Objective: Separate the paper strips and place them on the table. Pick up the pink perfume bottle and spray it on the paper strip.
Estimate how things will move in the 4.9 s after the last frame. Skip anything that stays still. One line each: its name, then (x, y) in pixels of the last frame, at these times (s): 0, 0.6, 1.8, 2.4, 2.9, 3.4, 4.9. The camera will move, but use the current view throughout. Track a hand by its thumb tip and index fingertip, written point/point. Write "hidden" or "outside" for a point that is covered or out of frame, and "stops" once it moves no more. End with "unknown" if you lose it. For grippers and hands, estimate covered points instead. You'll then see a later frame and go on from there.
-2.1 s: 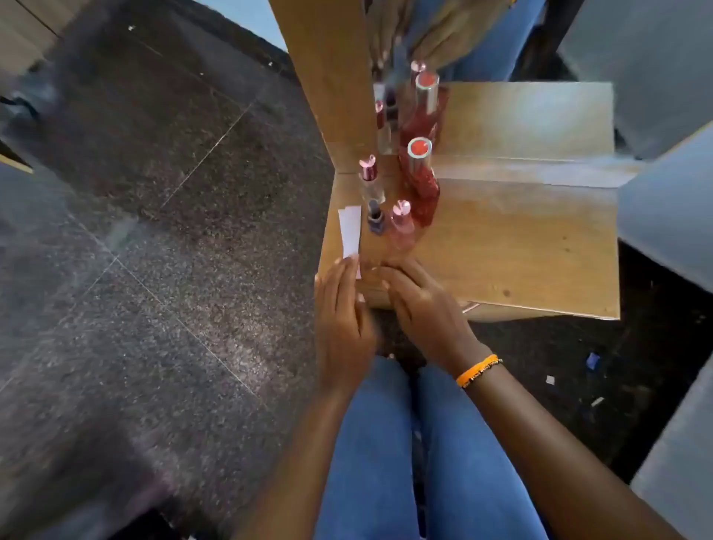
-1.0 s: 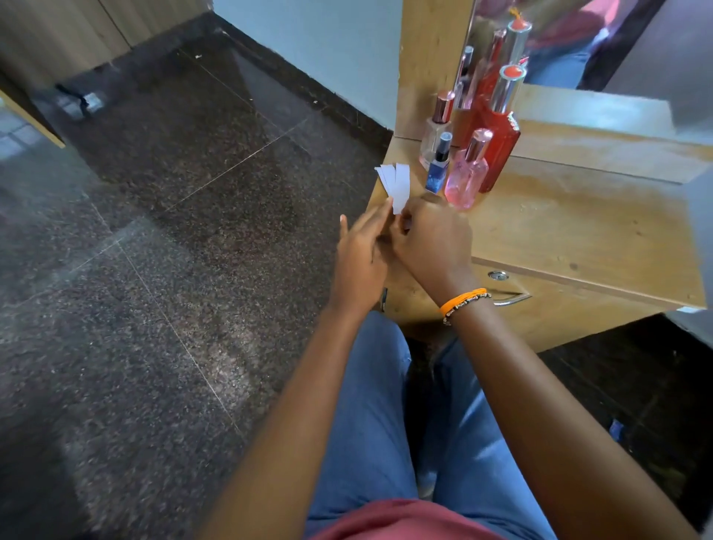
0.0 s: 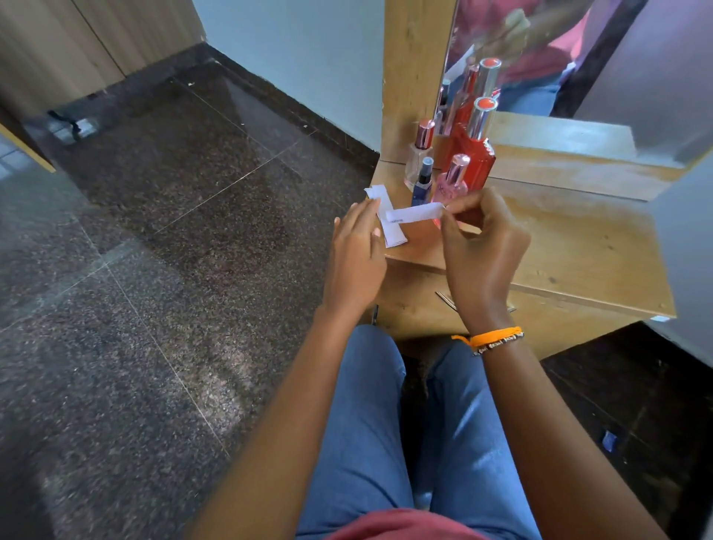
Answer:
pink perfume bottle: (449, 190) (449, 190) (471, 219) (486, 257) (487, 276) (538, 249) (564, 256)
metallic pink bottle cap: (457, 169) (457, 169) (481, 193) (523, 230) (569, 257) hidden hidden
white paper strip: (414, 213) (518, 224) (522, 228) (522, 228) (522, 228) (522, 228) (513, 253)
left hand: (372, 231)/(376, 198) (459, 244)/(473, 250) (465, 213)/(467, 186) (506, 251)/(505, 235) (515, 258)/(507, 246) (530, 207)/(538, 209) (492, 244)/(463, 223)
right hand: (448, 210)/(451, 213) (537, 208)/(549, 192) (468, 231)/(478, 228) (507, 235)/(524, 216) (569, 268)/(565, 237) (536, 252)/(562, 214) (561, 245)/(563, 220)

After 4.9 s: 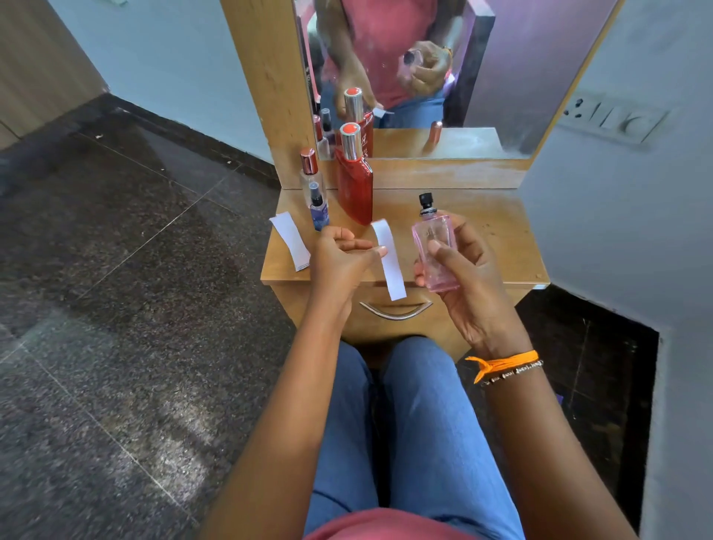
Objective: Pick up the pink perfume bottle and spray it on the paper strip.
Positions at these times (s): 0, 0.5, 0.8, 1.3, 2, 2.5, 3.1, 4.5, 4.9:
pink perfume bottle: (436, 252) (444, 260) (444, 247) (430, 258) (431, 260) (457, 247) (456, 244) (411, 257) (416, 255)
white paper strip: (390, 258) (394, 266) (399, 270) (407, 281) (407, 281) (413, 258) (412, 248) (405, 240) (405, 240)
left hand: (385, 251)/(356, 237) (391, 250)/(398, 226) (399, 251)/(405, 218) (407, 260)/(410, 224) (407, 262)/(411, 225) (412, 245)/(413, 214) (411, 250)/(404, 226) (408, 263)/(418, 233) (416, 258)/(420, 232)
right hand: (427, 243)/(425, 222) (430, 262)/(437, 212) (435, 264)/(424, 205) (430, 272)/(413, 222) (431, 272)/(415, 224) (454, 265)/(445, 210) (449, 260)/(443, 203) (431, 220)/(426, 194) (413, 227)/(432, 200)

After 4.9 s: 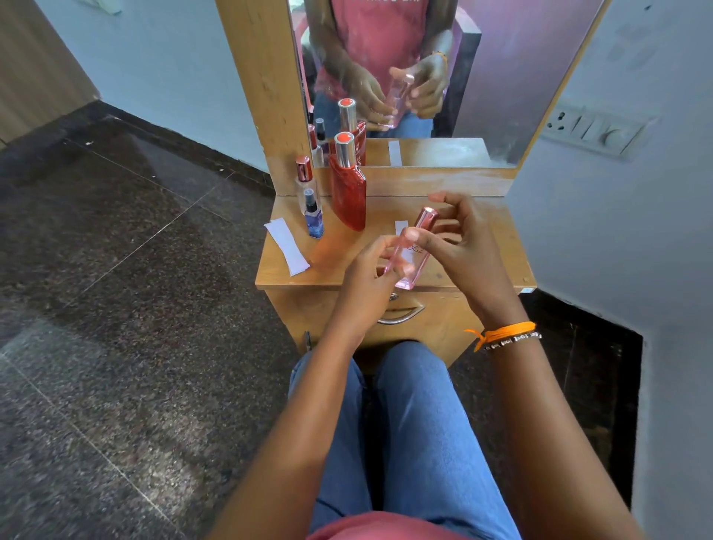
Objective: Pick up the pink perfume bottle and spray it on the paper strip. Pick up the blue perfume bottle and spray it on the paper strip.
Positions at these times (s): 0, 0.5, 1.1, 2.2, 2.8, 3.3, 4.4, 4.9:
pink perfume bottle: (409, 259) (419, 211) (403, 207) stops
metallic pink bottle cap: (426, 219) (434, 182) (409, 181) stops
small blue perfume bottle: (314, 222) (314, 222) (314, 222) (314, 222) (314, 222) (314, 222) (340, 248) (375, 279)
small clear bottle cap: (309, 196) (309, 196) (309, 196) (309, 196) (309, 196) (309, 196) (349, 223) (383, 248)
white paper strip: hidden hidden hidden (273, 234) (293, 236) (356, 251) stops
left hand: (408, 262)/(412, 237) (387, 253)/(382, 227) (381, 258)/(386, 240) (278, 283)/(288, 247) (281, 285)/(286, 246) (328, 270)/(338, 242) (347, 251)/(353, 230) (377, 248)/(395, 271)
right hand: (405, 232)/(424, 206) (420, 215)/(420, 198) (417, 210)/(432, 181) (299, 251)/(301, 247) (326, 258)/(328, 265) (370, 264)/(382, 275) (342, 226)/(350, 226) (376, 232)/(380, 245)

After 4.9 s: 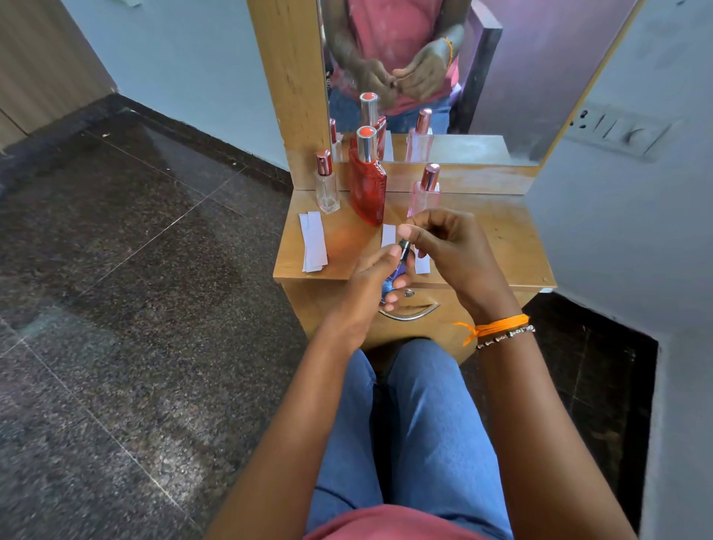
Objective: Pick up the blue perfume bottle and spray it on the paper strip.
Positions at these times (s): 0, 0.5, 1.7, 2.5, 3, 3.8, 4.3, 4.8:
small blue perfume bottle: (394, 275) hidden (420, 244) (452, 255) (456, 252) (471, 241) (468, 248) (461, 254)
white paper strip: (389, 237) (389, 237) (389, 237) (400, 265) (400, 259) (413, 254) (418, 256) (418, 259)
left hand: (398, 244)/(416, 266) (399, 239)/(415, 252) (411, 224)/(428, 215) (388, 253)/(377, 228) (389, 253)/(385, 228) (404, 249)/(406, 239) (409, 244)/(402, 229) (408, 245)/(403, 234)
right hand: (397, 227)/(402, 240) (396, 227)/(401, 240) (415, 253)/(420, 217) (438, 258)/(444, 262) (441, 251)/(446, 242) (453, 235)/(448, 215) (459, 227)/(431, 202) (459, 228)/(431, 203)

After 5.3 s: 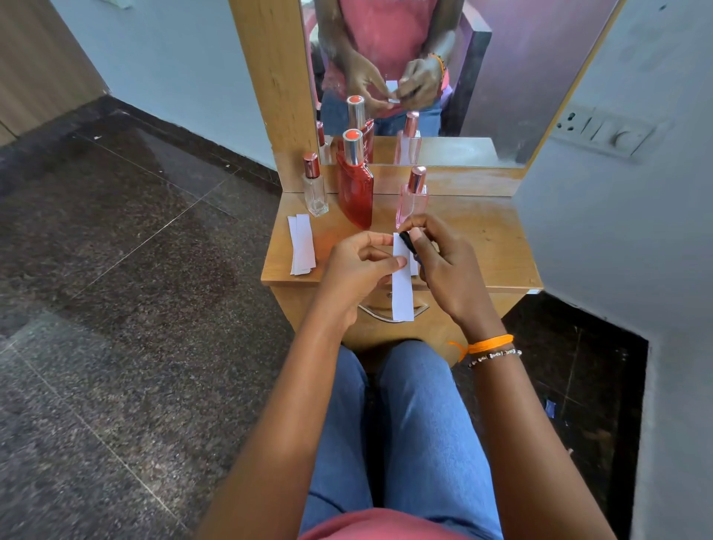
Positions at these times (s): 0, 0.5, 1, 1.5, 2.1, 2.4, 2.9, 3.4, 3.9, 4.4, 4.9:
small blue perfume bottle: (414, 247) (415, 248) (451, 258) (456, 243) (485, 243) (478, 235) (463, 233) (456, 233) (451, 255) (455, 257) (468, 253)
white paper strip: (402, 277) (403, 278) (411, 269) (435, 247) (446, 253) (448, 251) (443, 247) (437, 250) stops
left hand: (406, 258)/(403, 240) (407, 260)/(404, 243) (411, 253)/(407, 238) (428, 250)/(435, 242) (433, 244)/(430, 230) (430, 246)/(426, 223) (426, 248)/(429, 245) (423, 244)/(426, 241) (427, 211)/(430, 212) (442, 221)/(444, 224) (419, 235)/(437, 227)
right hand: (414, 231)/(401, 236) (418, 232)/(401, 238) (419, 257)/(432, 234) (428, 244)/(448, 223) (454, 237)/(476, 223) (453, 234)/(478, 215) (445, 236)/(464, 212) (441, 235)/(461, 211) (432, 248)/(448, 220) (432, 250)/(447, 214) (445, 241)/(450, 221)

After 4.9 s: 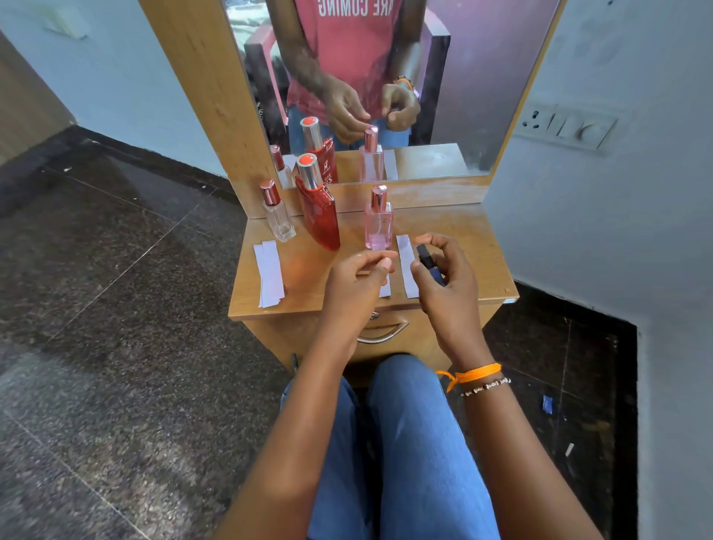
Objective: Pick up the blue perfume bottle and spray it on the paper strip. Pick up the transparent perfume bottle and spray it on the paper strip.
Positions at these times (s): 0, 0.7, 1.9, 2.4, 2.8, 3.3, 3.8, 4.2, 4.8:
small blue perfume bottle: (435, 273) (424, 259) (405, 229) stops
small clear bottle cap: (415, 237) (428, 221) (408, 201) stops
white paper strip: hidden hidden hidden hidden hidden (271, 267) (269, 265) (272, 265) (306, 276)
left hand: (385, 257)/(401, 247) (400, 265)/(413, 260) (387, 264)/(401, 258) (382, 264)/(397, 260) (292, 276)/(298, 257) (261, 282)/(261, 267) (252, 287)/(259, 265) (252, 292)/(261, 259) (249, 292)/(258, 262)
right hand: (412, 261)/(413, 241) (415, 251)/(422, 236) (413, 229)/(404, 209) (423, 228)/(422, 209) (330, 270)/(321, 265) (278, 268)/(279, 257) (274, 259)/(277, 256) (276, 261)/(273, 259) (309, 270)/(310, 267)

